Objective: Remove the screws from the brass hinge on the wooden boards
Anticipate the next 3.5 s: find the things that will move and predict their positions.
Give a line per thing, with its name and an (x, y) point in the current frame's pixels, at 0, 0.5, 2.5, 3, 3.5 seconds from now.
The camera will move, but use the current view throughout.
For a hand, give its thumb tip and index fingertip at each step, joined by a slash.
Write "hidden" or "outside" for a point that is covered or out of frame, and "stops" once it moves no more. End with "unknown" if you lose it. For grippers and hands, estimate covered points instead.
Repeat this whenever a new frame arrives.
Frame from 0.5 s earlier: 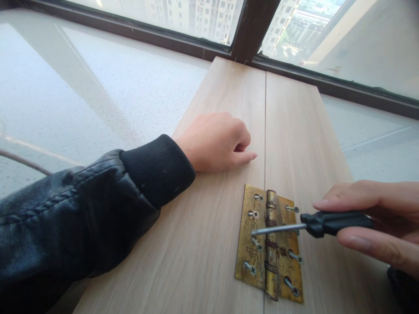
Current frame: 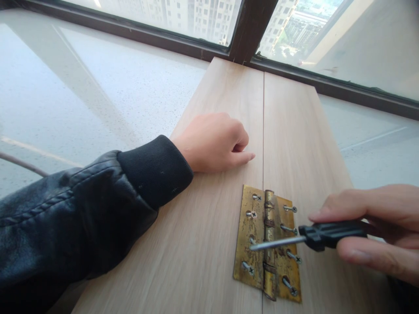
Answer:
black-handled screwdriver: hidden hidden hidden (409, 200) (378, 233)
left hand: (248, 155)/(224, 157) (248, 155)/(224, 157) (249, 155)/(223, 156) (190, 159)/(181, 147) (107, 299)/(126, 306)

